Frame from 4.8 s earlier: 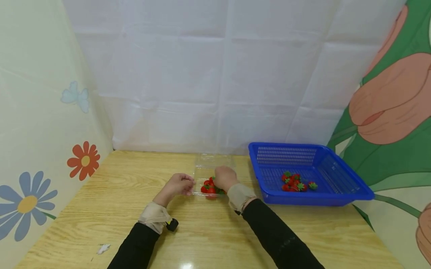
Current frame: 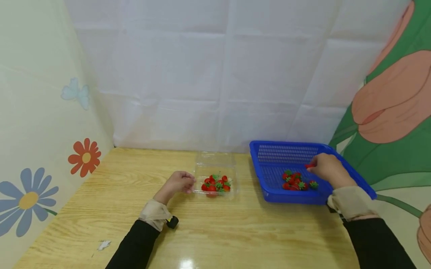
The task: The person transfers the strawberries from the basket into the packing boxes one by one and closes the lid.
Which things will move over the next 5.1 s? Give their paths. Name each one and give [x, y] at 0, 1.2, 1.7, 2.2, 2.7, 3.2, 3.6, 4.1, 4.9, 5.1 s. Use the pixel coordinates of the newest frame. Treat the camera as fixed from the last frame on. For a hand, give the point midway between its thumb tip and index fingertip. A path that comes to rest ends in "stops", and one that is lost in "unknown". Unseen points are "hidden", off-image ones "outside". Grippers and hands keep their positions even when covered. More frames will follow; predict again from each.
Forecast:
red strawberry: hidden [209, 170] [201, 175] [200, 178] stops

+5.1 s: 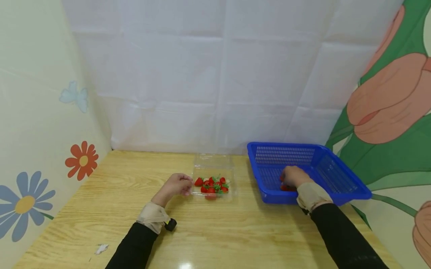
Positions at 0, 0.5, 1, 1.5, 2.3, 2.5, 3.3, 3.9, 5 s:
small red strawberry: [284, 188] hidden hidden hidden [270, 162] [257, 162] [203, 181] [198, 184] [198, 184]
right hand: [292, 184] [294, 188] [294, 189] [293, 189] [278, 166] [265, 165] [212, 183] [207, 189] [208, 190]

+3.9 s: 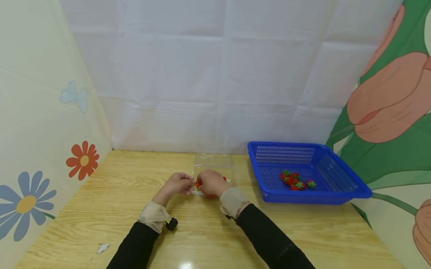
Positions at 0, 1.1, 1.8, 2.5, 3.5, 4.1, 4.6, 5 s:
right hand: [208, 188] [208, 189] [228, 168] [288, 171] [304, 189] [303, 188] [300, 187] unknown

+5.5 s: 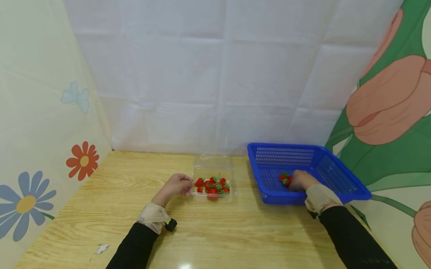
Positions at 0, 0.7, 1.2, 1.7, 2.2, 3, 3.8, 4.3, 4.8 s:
red strawberry: hidden [283, 165] [249, 163] [220, 173] [206, 184] [204, 185] [203, 187] [206, 189] [206, 189]

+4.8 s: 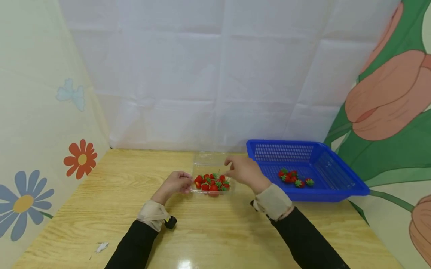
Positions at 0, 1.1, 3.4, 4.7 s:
strawberry with green leaves: [299, 184] [299, 184] [298, 171] [221, 168]
right hand: [233, 171] [310, 176] [309, 174] [229, 172]

